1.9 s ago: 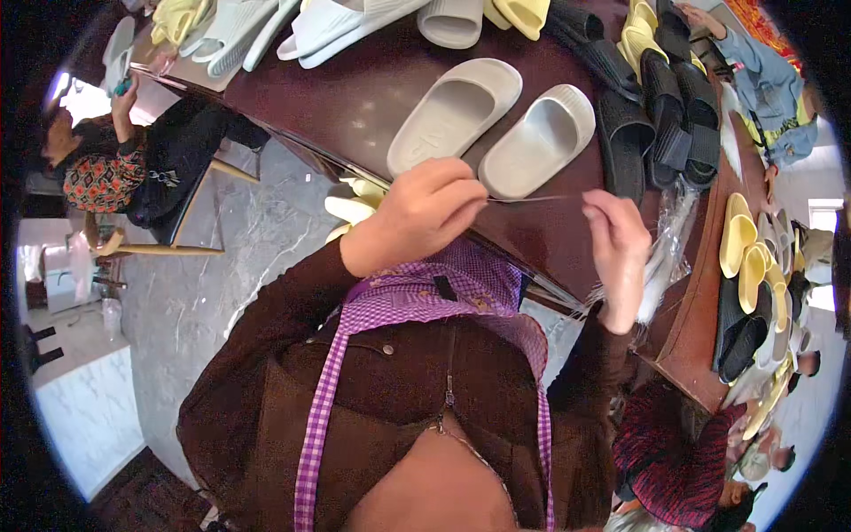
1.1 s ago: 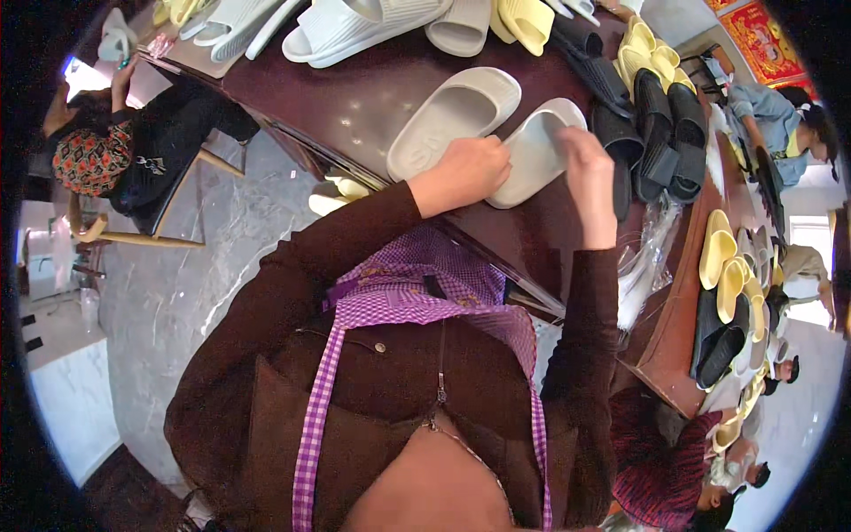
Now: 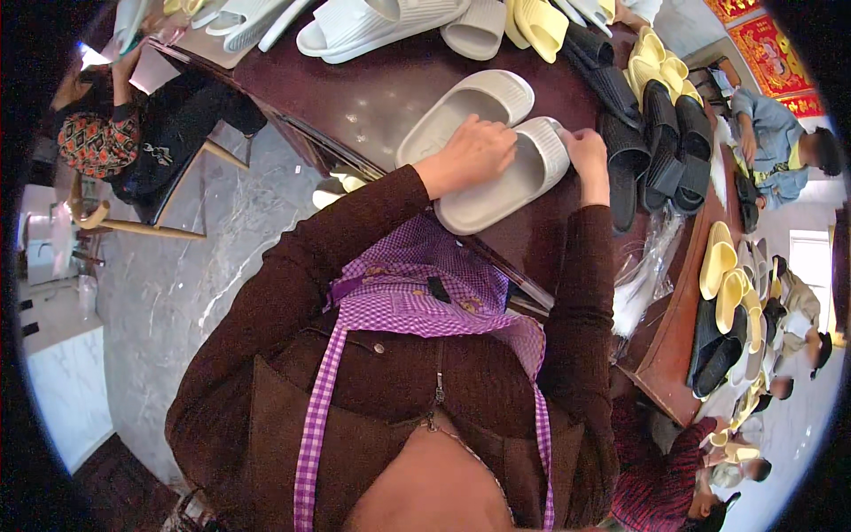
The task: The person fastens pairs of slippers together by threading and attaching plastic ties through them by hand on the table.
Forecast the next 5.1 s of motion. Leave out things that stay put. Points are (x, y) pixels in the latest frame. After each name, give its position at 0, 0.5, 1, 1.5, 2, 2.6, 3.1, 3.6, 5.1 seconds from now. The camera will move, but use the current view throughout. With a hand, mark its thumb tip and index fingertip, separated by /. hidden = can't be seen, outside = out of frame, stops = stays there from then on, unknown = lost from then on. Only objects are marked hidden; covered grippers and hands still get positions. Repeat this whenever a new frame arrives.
light grey slipper: (459, 117) (459, 117) (459, 117) (490, 157) (504, 170) (505, 170) (499, 187) stops
light grey slipper: (508, 178) (507, 178) (506, 179) (513, 231) (519, 236) (520, 236) (518, 235) stops
thin clear plastic tie: (558, 136) (565, 141) (560, 130) (551, 124) (561, 139) (571, 137) (580, 151) (570, 157) (585, 162)
left hand: (509, 150)/(501, 147) (508, 151)/(500, 147) (512, 152)/(501, 150) (527, 202)/(520, 196) (525, 185)/(529, 181) (520, 187)/(526, 183) (577, 131)/(583, 122) (583, 153)/(585, 157) (586, 158)/(581, 160)
right hand: (569, 127)/(579, 130) (573, 128)/(572, 128) (563, 128)/(570, 128) (561, 134)/(559, 128) (565, 151)/(563, 149) (571, 143)/(569, 141) (570, 163)/(567, 157) (570, 168)/(564, 164) (586, 172)/(584, 171)

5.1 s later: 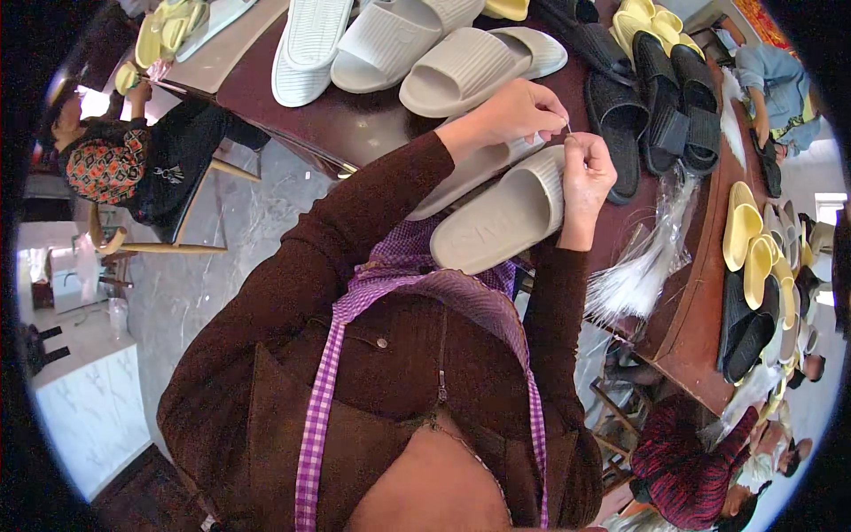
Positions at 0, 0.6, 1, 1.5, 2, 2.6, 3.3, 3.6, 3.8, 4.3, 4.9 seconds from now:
light grey slipper: (473, 173) (473, 173) (473, 173) (473, 173) (473, 173) (473, 173) (492, 163) (515, 179) (559, 185) (781, 253) (806, 270)
light grey slipper: (503, 213) (503, 213) (503, 213) (503, 213) (520, 203) (534, 188) (556, 181) (591, 174) (639, 168) (812, 287) (815, 304)
left hand: (565, 123)/(563, 126) (556, 128)/(558, 130) (557, 130)/(559, 132) (553, 134)/(558, 135) (476, 90)/(488, 74) (399, 95)/(406, 80) (394, 95)/(400, 82) (391, 95)/(397, 83) (395, 94)/(401, 83) (392, 92)/(396, 81) (337, 438)/(703, 62)
right hand: (571, 138)/(570, 137) (568, 139)/(567, 138) (569, 138)/(567, 138) (566, 136)/(564, 136) (488, 190)/(504, 177) (494, 156)/(526, 167) (528, 160)/(541, 165) (554, 163)/(566, 168) (602, 181)/(613, 182) (809, 261)/(816, 269) (716, 249)/(722, 230)

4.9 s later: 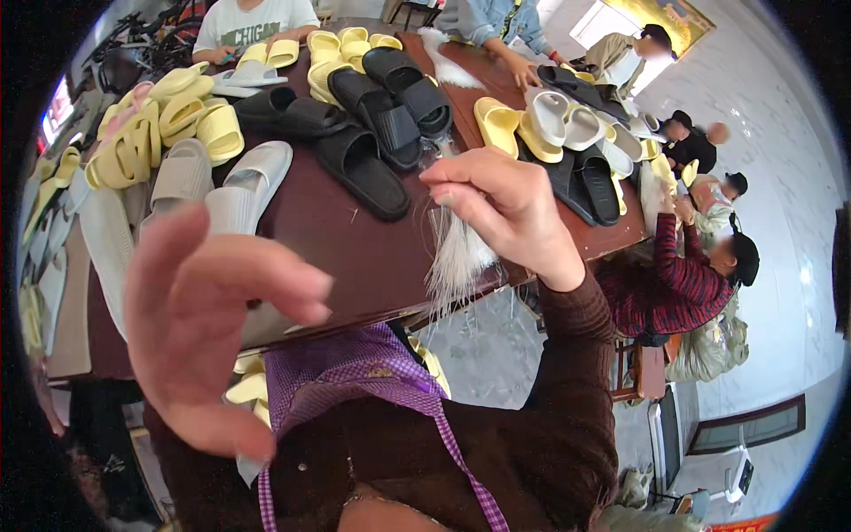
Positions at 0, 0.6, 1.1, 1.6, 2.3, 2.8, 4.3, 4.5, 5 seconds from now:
light grey slipper: (265, 168) (265, 168) (265, 168) hidden hidden hidden (212, 249) (240, 226) (266, 237)
light grey slipper: (235, 210) (235, 210) (235, 210) hidden hidden hidden (445, 303) (378, 247) (327, 248)
left hand: (244, 467)/(221, 209) (292, 453)/outside (154, 325)/outside unknown
right hand: (444, 189)/(439, 172) (583, 286)/(572, 244) (784, 301)/(763, 339) (758, 372)/(731, 381) (250, 265)/(250, 266) (252, 261)/(251, 259) (488, 235)/(482, 220) (388, 159)/(386, 142) (427, 222)/(429, 217)

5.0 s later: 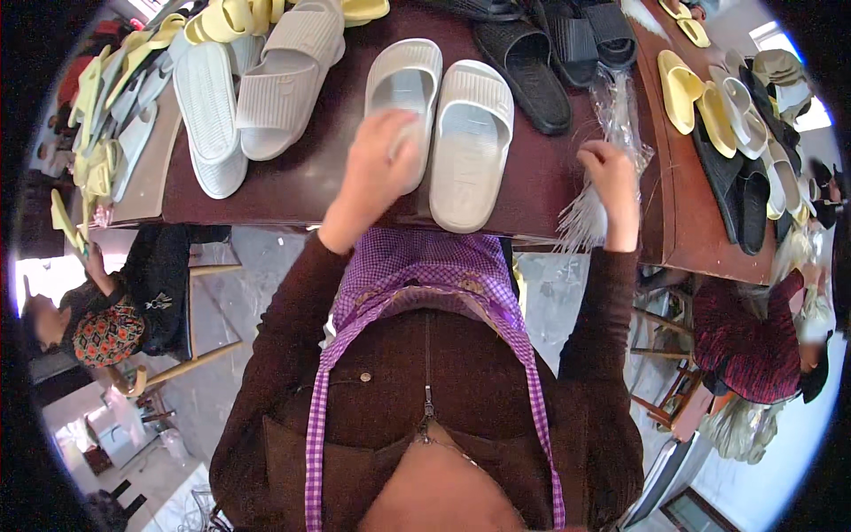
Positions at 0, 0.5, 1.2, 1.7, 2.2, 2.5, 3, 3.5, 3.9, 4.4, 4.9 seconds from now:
thin clear plastic tie: hidden hidden (548, 152) (543, 175) (507, 103) (473, 132) (471, 185) (479, 196) (485, 216) (460, 158) (496, 111)
left hand: (410, 138)/(410, 114) (453, 179)/(461, 155) (474, 184)/(480, 164) (532, 175)/(541, 172) (439, 111)/(437, 102) (416, 149)/(413, 140) (434, 196)/(431, 186) (435, 215)/(439, 198) (426, 221)/(425, 210) (437, 167)/(434, 160) (448, 127)/(440, 129)
right hand: (583, 152)/(586, 148) (559, 163)/(567, 164) (555, 154)/(555, 148) (543, 190)/(543, 177) (562, 170)/(564, 154) (580, 167)/(583, 148) (524, 189)/(519, 178) (498, 199)/(497, 197) (514, 209)/(513, 207) (485, 158)/(484, 152) (516, 106)/(513, 94)

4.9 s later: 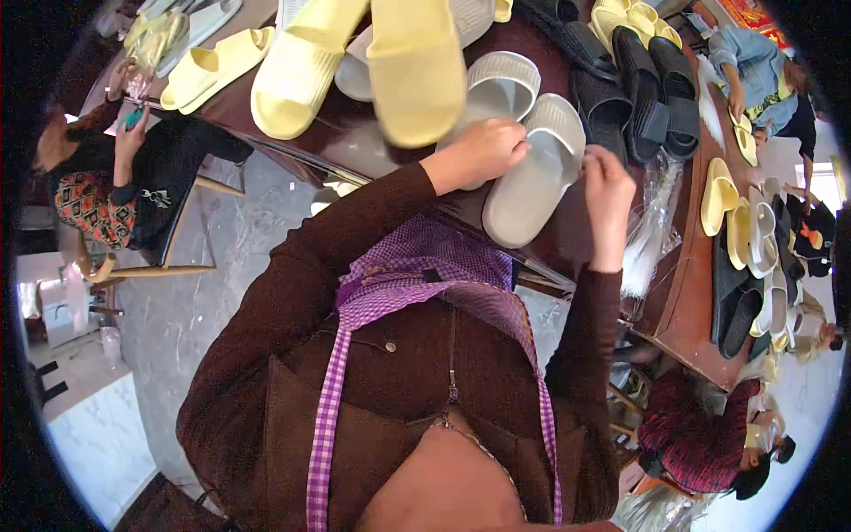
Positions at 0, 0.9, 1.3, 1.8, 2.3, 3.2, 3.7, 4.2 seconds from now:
light grey slipper: (492, 104) (498, 107) (499, 109) (507, 105) (492, 174) stops
light grey slipper: (535, 170) (536, 174) (536, 178) (535, 181) (524, 205) (518, 210) stops
thin clear plastic tie: (572, 154) (562, 72) (528, 61) (562, 70) (568, 100) (561, 109) (561, 110) hidden
left hand: (526, 148)/(516, 147) (523, 121)/(524, 120) (524, 120)/(527, 120) (535, 112)/(542, 102) (556, 107)/(559, 98) (554, 103)/(554, 102) (556, 108)/(556, 106) (527, 114)/(532, 92)
right hand: (590, 158)/(591, 146) (561, 81)/(557, 83) (529, 63)/(525, 65) (562, 72)/(557, 73) (569, 106)/(563, 105) (563, 116)/(559, 115) (562, 117)/(558, 117) (575, 144)/(576, 134)

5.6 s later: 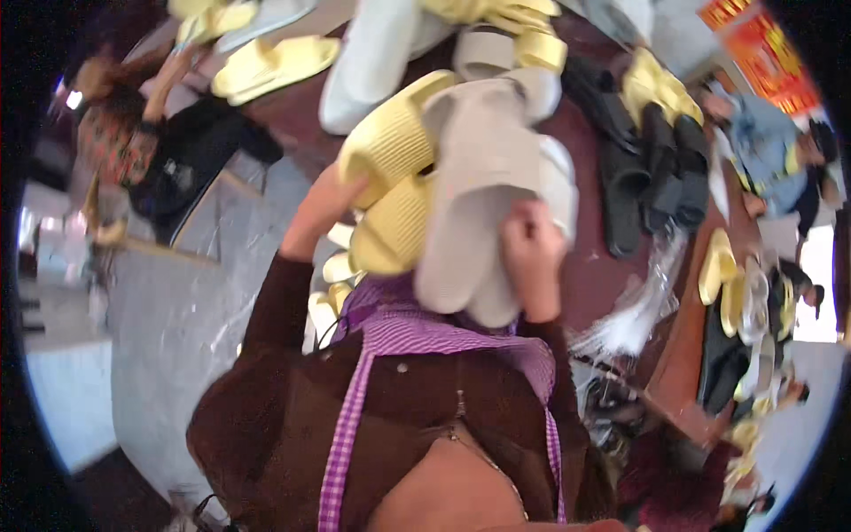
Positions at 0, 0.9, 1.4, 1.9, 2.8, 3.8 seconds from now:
light grey slipper: (479, 193) (730, 308) (716, 317) (712, 311) (739, 305) (722, 279)
light grey slipper: (529, 226) (747, 367) (751, 332) (726, 357) (762, 308) (733, 324)
yellow slipper: (396, 223) (676, 228) (696, 298) (697, 295) hidden hidden
yellow slipper: (396, 136) (643, 122) (697, 293) (720, 254) hidden hidden
grey ribbed slipper: (447, 95) (447, 95) (447, 95) (447, 95) (447, 95) (536, 163)
grey ribbed slipper: (511, 69) (511, 69) (511, 69) (511, 69) (511, 69) (554, 206)
left hand: (370, 173)/(375, 159) (622, 208)/(638, 201) (698, 323)/(694, 326) (681, 331)/(695, 295) (695, 443)/(726, 409) (522, 269)/(538, 210)
right hand: (517, 216)/(519, 210) (767, 260)/(776, 257) (730, 326)/(735, 320) (685, 337)/(707, 321) (726, 311)/(739, 300) (580, 175)/(571, 169)

